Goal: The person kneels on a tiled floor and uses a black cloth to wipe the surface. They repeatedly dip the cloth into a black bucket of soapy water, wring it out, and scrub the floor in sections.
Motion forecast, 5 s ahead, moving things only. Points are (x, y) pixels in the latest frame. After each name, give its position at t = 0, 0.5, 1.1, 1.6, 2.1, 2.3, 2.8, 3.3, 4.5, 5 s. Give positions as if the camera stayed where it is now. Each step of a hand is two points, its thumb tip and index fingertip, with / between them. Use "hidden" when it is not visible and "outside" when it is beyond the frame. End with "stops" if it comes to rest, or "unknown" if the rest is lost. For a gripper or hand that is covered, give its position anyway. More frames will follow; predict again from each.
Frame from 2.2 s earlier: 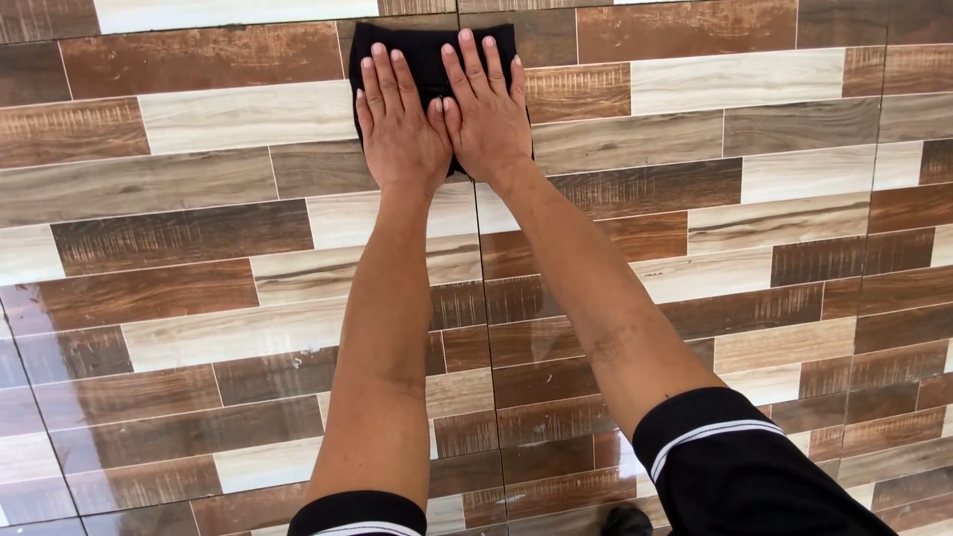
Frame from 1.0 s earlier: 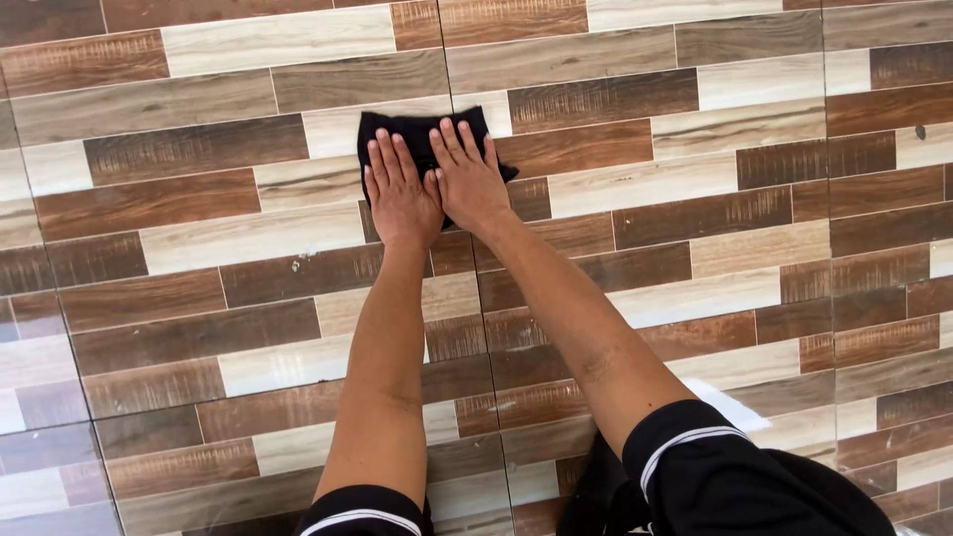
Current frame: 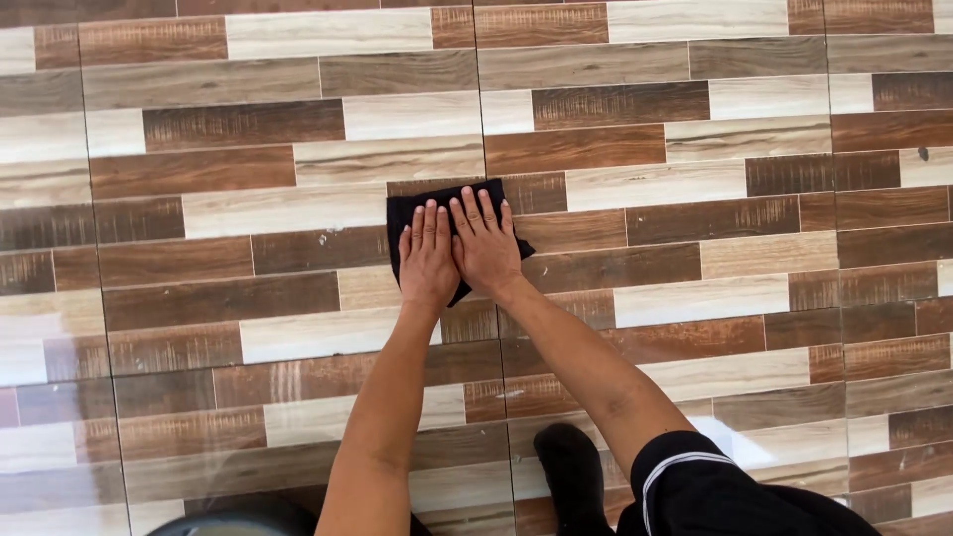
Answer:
black cloth: (453, 235) (416, 113) (412, 71) outside (370, 5) (375, 55) (382, 202) (401, 228) outside (402, 79)
left hand: (454, 239)/(443, 207) (417, 122)/(406, 83) (409, 83)/(402, 40) outside (375, 9)/outside (380, 59)/(366, 25) (385, 211)/(377, 174) (401, 240)/(395, 202) outside (402, 83)/(394, 49)
right hand: (457, 237)/(451, 197) (421, 120)/(419, 77) (414, 77)/(414, 28) outside (373, 3)/outside (379, 52)/(382, 21) (389, 210)/(389, 172) (407, 235)/(407, 196) outside (407, 82)/(416, 44)

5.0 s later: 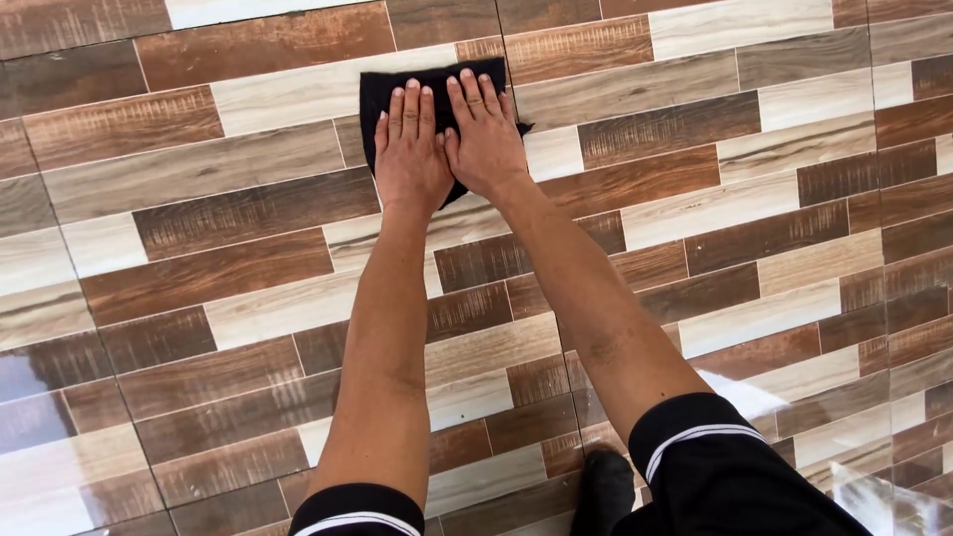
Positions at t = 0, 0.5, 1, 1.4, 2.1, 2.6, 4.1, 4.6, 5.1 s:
black cloth: (439, 125) (425, 274) (362, 168) (310, 43) (317, 69) (372, 229) (413, 45) (414, 20) (409, 168)
left hand: (443, 132)/(425, 90) (429, 283)/(415, 239) (367, 175)/(342, 130) (315, 42)/(286, 2) (321, 70)/(297, 30) (377, 241)/(357, 197) (414, 45)/outside (415, 22)/outside (411, 178)/(391, 128)
right hand: (446, 129)/(450, 81) (434, 280)/(433, 237) (373, 169)/(363, 126) (315, 37)/outside (323, 67)/(321, 21) (383, 234)/(377, 188) (421, 47)/outside (422, 28)/outside (419, 179)/(422, 128)

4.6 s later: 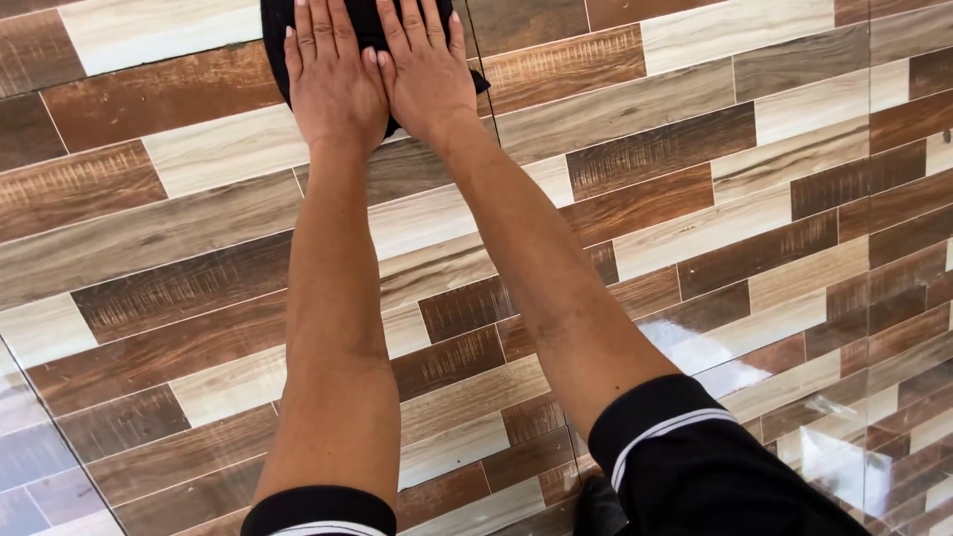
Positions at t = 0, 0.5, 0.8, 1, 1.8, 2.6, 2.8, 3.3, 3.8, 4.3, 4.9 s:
black cloth: (369, 48) (379, 221) (385, 304) (389, 361) (348, 394) (175, 137) (160, 108) (229, 217) (402, 382) (403, 265) (389, 76)
left hand: (371, 53)/outside (383, 233)/(353, 179) (391, 318)/(368, 268) (389, 372)/(373, 323) (345, 396)/(318, 358) (172, 137)/(129, 88) (151, 103)/(105, 53) (231, 220)/(187, 176) (404, 379)/(377, 342) (406, 272)/(376, 226) (389, 74)/(351, 21)
right hand: (380, 57)/(384, 3) (391, 232)/(390, 176) (399, 320)/(402, 270) (397, 382)/(406, 332) (354, 402)/(347, 359) (176, 141)/(175, 78) (163, 105)/(158, 41) (239, 220)/(230, 161) (411, 385)/(408, 344) (416, 272)/(414, 224) (399, 79)/(403, 20)

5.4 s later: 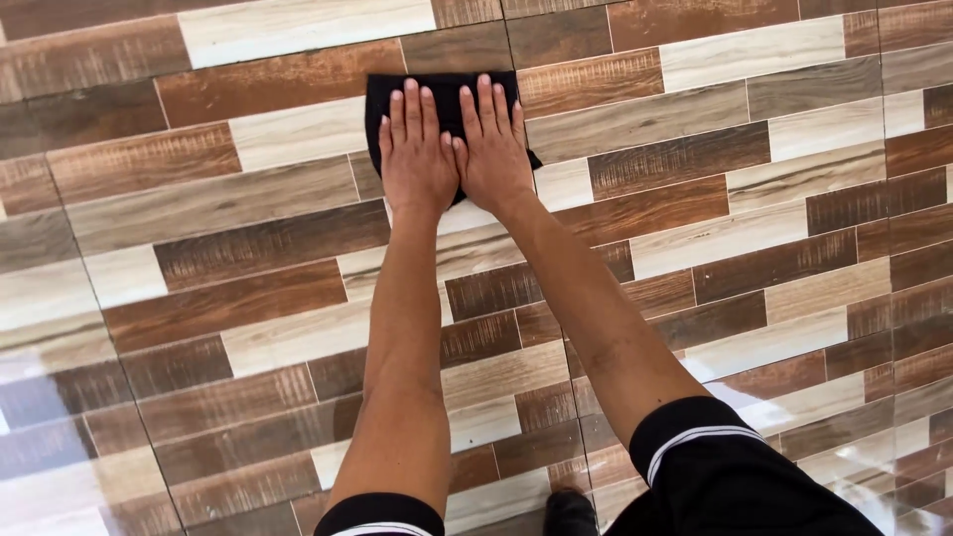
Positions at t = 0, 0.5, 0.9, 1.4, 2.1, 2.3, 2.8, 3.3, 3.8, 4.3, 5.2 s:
black cloth: (447, 134) (503, 312) (498, 338) outside outside outside outside outside outside outside outside
left hand: (448, 135)/(424, 92) (504, 328)/(491, 288) (490, 352)/(488, 324) outside outside outside outside outside outside outside outside
right hand: (454, 136)/(465, 90) (509, 301)/(508, 270) (504, 332)/(515, 318) outside outside outside outside outside outside outside outside

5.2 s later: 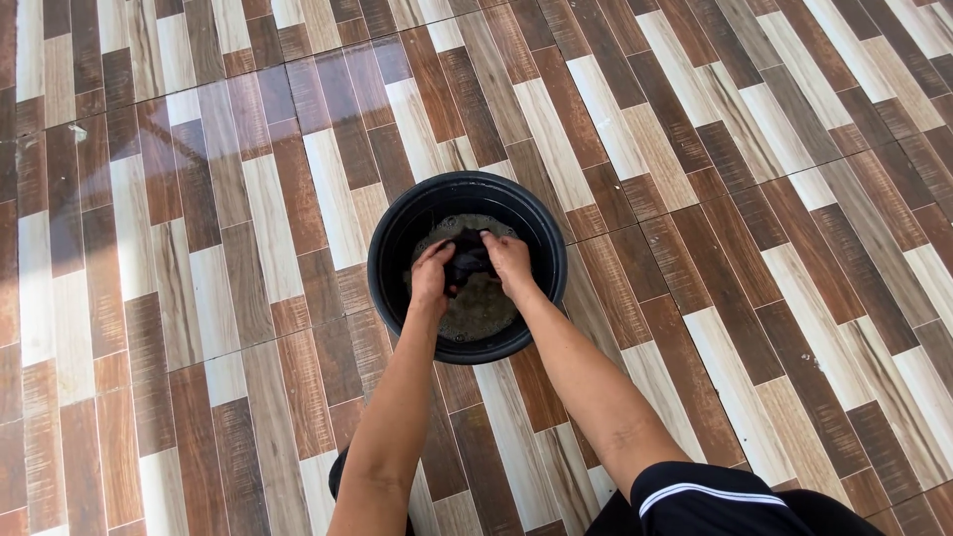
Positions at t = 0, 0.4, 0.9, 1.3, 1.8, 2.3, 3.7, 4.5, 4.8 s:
black cloth: (466, 258) (441, 220) (452, 238) (448, 253) (447, 253) (451, 253) (476, 258) (459, 235) (453, 232)
left hand: (456, 244)/(456, 241) (443, 225)/(458, 240) (447, 220)/(454, 229) (443, 227)/(453, 237) (437, 272)/(425, 252) (440, 238)/(446, 243) (472, 245)/(464, 245) (448, 213)/(448, 230) (432, 198)/(446, 212)
right hand: (482, 235)/(483, 246) (415, 203)/(431, 212) (449, 202)/(453, 205) (444, 210)/(445, 231) (459, 266)/(463, 244) (436, 242)/(448, 248) (476, 219)/(480, 234) (465, 200)/(465, 222) (444, 208)/(455, 228)

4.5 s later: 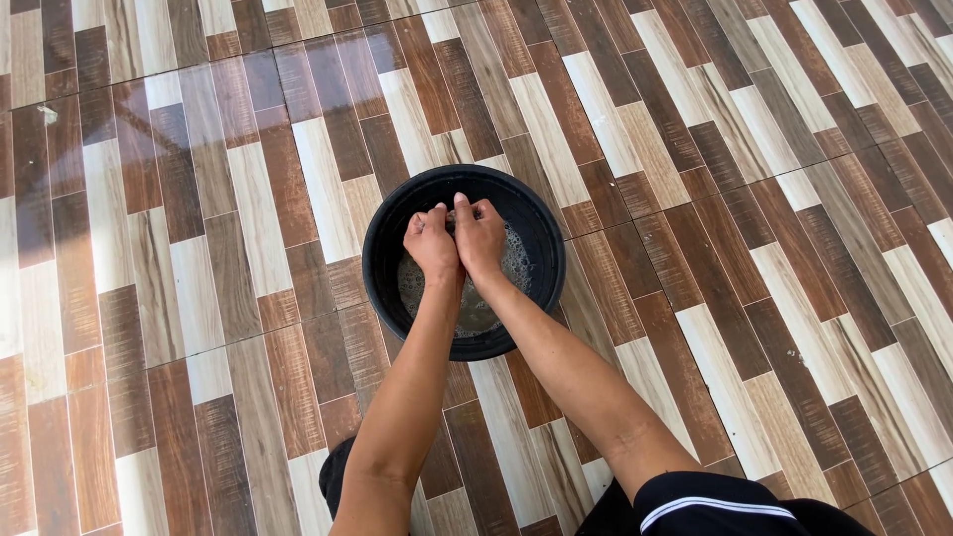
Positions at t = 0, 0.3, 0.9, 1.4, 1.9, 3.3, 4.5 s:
black cloth: (453, 231) (447, 228) (435, 253) (444, 242) (449, 217) (459, 216) (647, 223)
left hand: (442, 208)/(441, 225) (426, 193)/(439, 207) (435, 208)/(446, 219) (442, 220)/(449, 228) (435, 183)/(429, 183) (440, 205)/(450, 208) (661, 182)/(631, 184)
right hand: (460, 195)/(459, 217) (440, 202)/(450, 223) (422, 243)/(434, 248) (429, 225)/(444, 231) (462, 226)/(458, 188) (443, 204)/(463, 228) (638, 223)/(648, 224)

